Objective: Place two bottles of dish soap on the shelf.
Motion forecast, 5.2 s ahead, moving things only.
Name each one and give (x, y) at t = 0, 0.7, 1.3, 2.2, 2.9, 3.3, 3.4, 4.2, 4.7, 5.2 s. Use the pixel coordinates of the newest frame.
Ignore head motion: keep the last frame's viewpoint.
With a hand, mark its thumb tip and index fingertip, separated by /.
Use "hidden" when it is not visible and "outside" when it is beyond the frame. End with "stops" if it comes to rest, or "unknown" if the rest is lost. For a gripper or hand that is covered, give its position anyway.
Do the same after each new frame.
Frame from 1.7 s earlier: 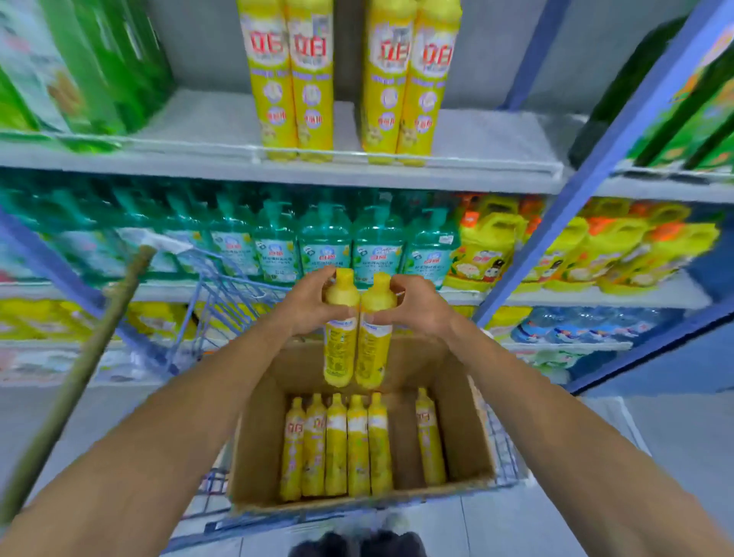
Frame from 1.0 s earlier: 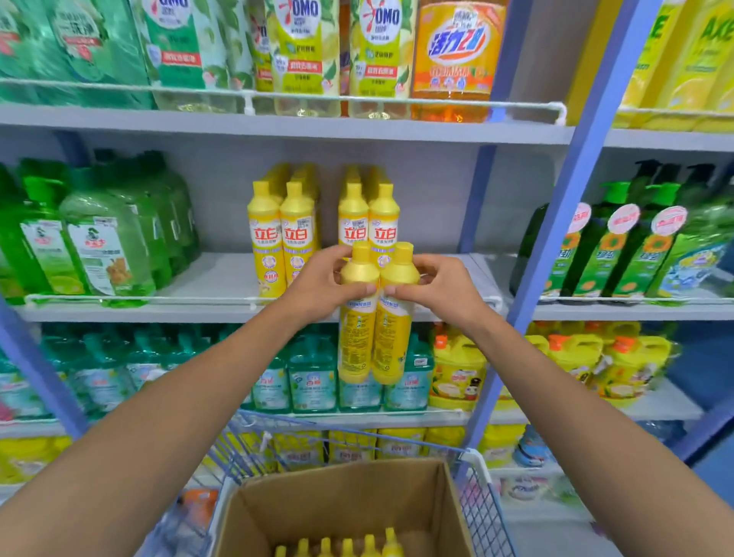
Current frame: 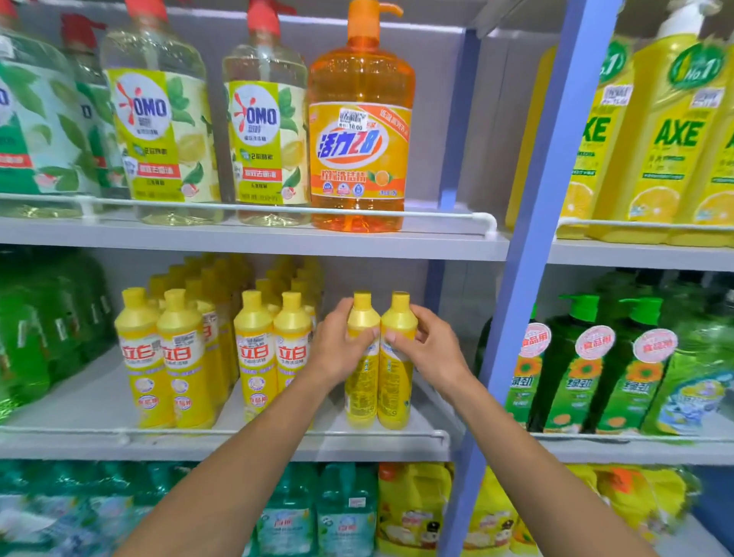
yellow dish soap bottle: (362, 361) (358, 356) (358, 363) (361, 362) (360, 352) (362, 328) (363, 320) (361, 305) stops
yellow dish soap bottle: (397, 362) (393, 360) (394, 363) (399, 364) (397, 355) (393, 331) (392, 322) (387, 308) stops
left hand: (380, 329)/(366, 312) (373, 374)/(353, 336) (367, 384)/(356, 355) (383, 396)/(361, 367) (373, 407)/(351, 382) (376, 377)/(356, 363) (376, 370)/(356, 358) (376, 350)/(357, 342) stops
right hand: (386, 337)/(397, 314) (383, 360)/(402, 336) (383, 369)/(405, 344) (381, 380)/(405, 356) (375, 405)/(402, 390) (378, 377)/(398, 368) (378, 369)/(396, 360) (371, 350)/(391, 345) (378, 352)/(394, 345) (378, 352)/(395, 345)

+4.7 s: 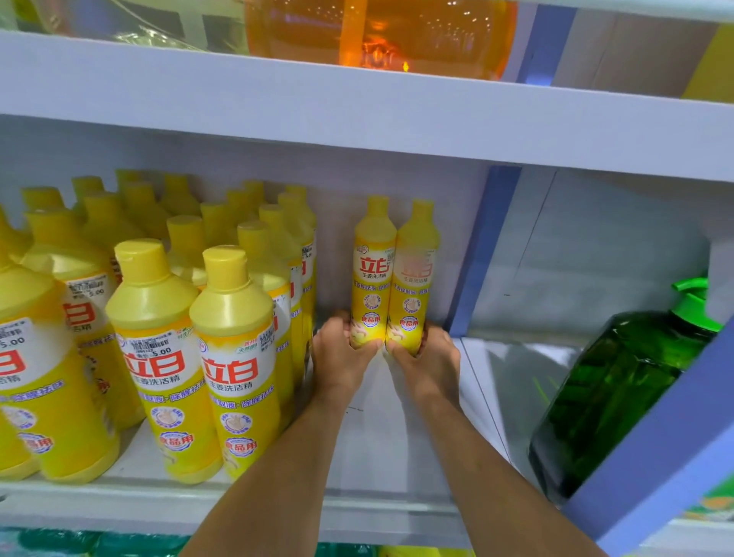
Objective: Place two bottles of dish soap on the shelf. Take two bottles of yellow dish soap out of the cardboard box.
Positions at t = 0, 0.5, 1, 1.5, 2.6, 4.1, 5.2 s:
yellow dish soap bottle: (372, 276) (377, 278) (367, 253) stops
yellow dish soap bottle: (413, 280) (417, 282) (418, 257) stops
left hand: (385, 342)/(358, 326) (385, 339)/(361, 326) (383, 380)/(362, 348) outside/(338, 472) outside outside outside
right hand: (390, 342)/(414, 332) (391, 341)/(415, 331) (392, 374)/(416, 345) outside/(448, 442) outside outside outside

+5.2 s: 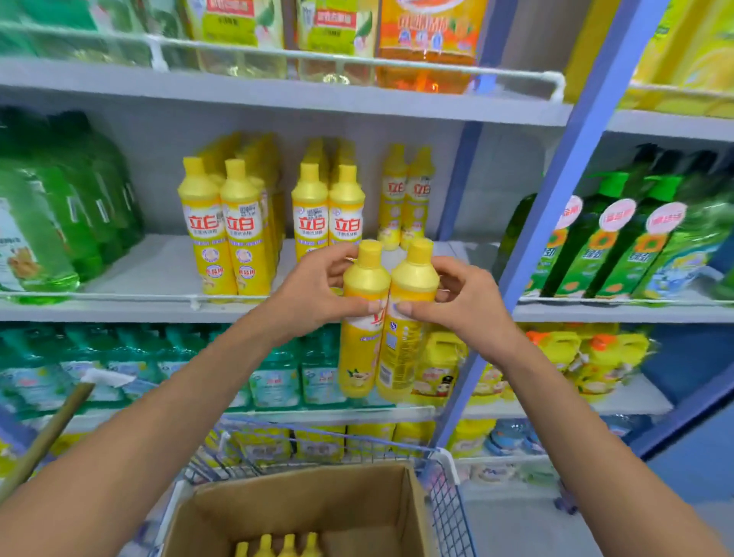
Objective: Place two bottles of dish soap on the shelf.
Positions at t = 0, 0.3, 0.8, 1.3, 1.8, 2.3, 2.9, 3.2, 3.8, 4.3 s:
yellow dish soap bottle: (364, 320) (420, 232) (416, 228) (412, 229) (409, 230) (408, 227) (407, 225) (405, 227) (400, 213) (397, 205)
yellow dish soap bottle: (407, 320) (459, 229) (447, 228) (442, 228) (441, 227) (440, 226) (438, 226) (435, 229) (428, 212) (425, 205)
left hand: (379, 306)/(372, 261) (427, 223)/(414, 197) (424, 218)/(408, 190) (420, 249)/(403, 221) (416, 255)/(401, 228) (415, 252)/(401, 226) (421, 265)/(398, 242) (411, 265)/(395, 247) (406, 249)/(391, 239) (407, 250)/(388, 238)
right hand: (407, 306)/(417, 267) (449, 221)/(461, 184) (433, 221)/(454, 188) (439, 232)/(452, 212) (434, 243)/(445, 219) (429, 251)/(443, 224) (412, 271)/(432, 257) (414, 276)/(434, 262) (404, 255)/(425, 246) (406, 249)/(424, 243)

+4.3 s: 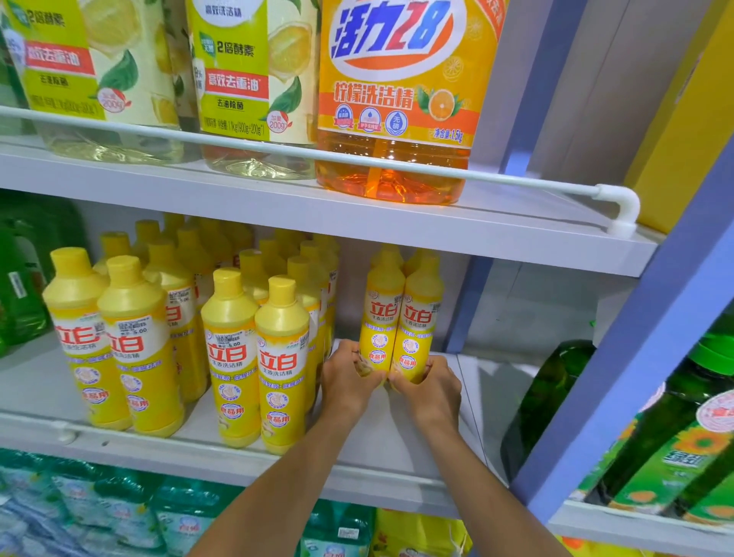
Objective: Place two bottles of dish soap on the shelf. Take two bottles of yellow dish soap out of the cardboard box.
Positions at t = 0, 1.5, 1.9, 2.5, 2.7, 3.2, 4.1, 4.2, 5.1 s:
left hand: (390, 374)/(367, 352) (366, 492)/(350, 430) outside outside outside outside outside outside outside
right hand: (387, 373)/(415, 364) (379, 477)/(415, 414) outside/(341, 542) outside outside outside outside outside outside

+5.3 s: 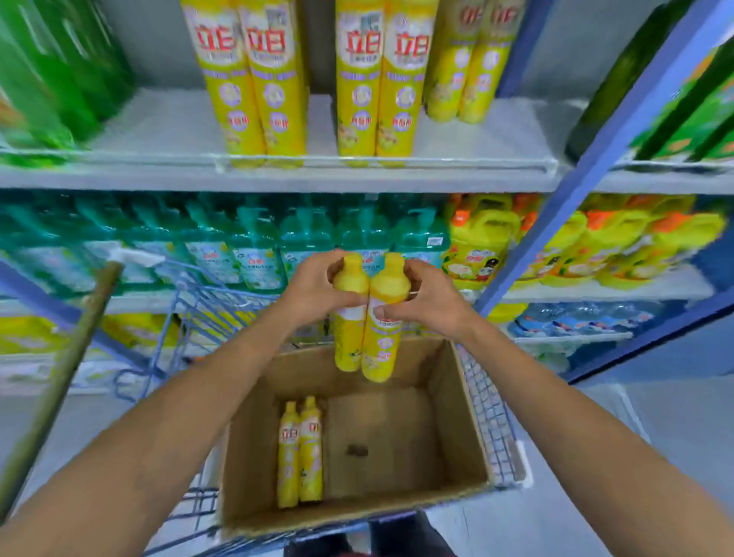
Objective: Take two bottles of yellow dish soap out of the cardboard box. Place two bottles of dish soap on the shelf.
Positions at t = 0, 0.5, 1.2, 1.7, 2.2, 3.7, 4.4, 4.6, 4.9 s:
yellow dish soap bottle: (350, 314) (498, 64) (536, 24) (532, 19) (527, 28) (498, 47) (483, 40) stops
yellow dish soap bottle: (384, 319) (528, 103) (557, 43) (531, 60) (524, 68) (521, 65) (510, 54) (508, 52) (508, 48)
left hand: (366, 300)/(353, 277) (497, 60)/(470, 22) (536, 12)/outside (517, 45)/(479, 21) (495, 85)/(476, 64) (482, 122)/(457, 94) (473, 109)/(451, 86) (468, 108)/(450, 86) (472, 103)/(452, 80)
right hand: (377, 309)/(391, 278) (505, 81)/(523, 40) (531, 16)/outside (493, 115)/(512, 93) (491, 130)/(506, 107) (487, 122)/(507, 102) (482, 105)/(495, 93) stops

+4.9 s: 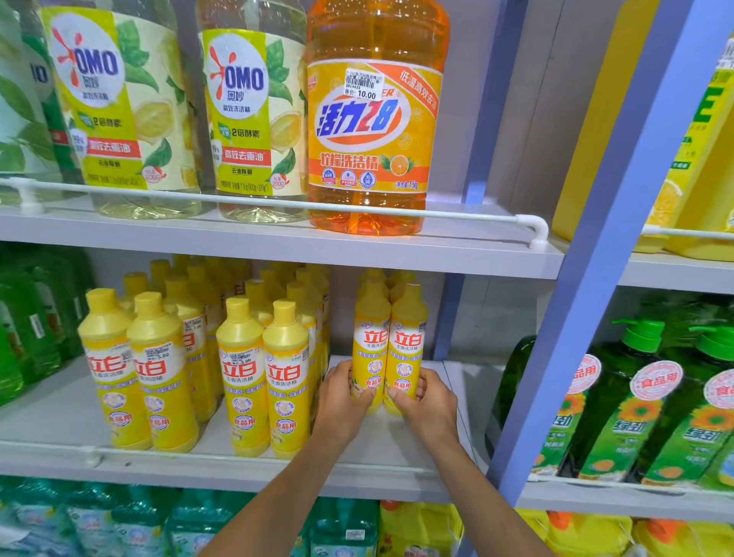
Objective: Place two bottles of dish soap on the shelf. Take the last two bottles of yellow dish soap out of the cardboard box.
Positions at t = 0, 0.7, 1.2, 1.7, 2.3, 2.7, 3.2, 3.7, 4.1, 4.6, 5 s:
left hand: (380, 387)/(363, 364) (380, 384)/(361, 364) (377, 385)/(360, 362) (375, 386)/(360, 362) (373, 497)/(360, 435) outside outside outside outside outside outside
right hand: (388, 387)/(405, 374) (388, 385)/(405, 373) (388, 385)/(407, 373) (388, 387)/(407, 373) (380, 470)/(409, 420) outside/(230, 544) outside outside outside outside outside

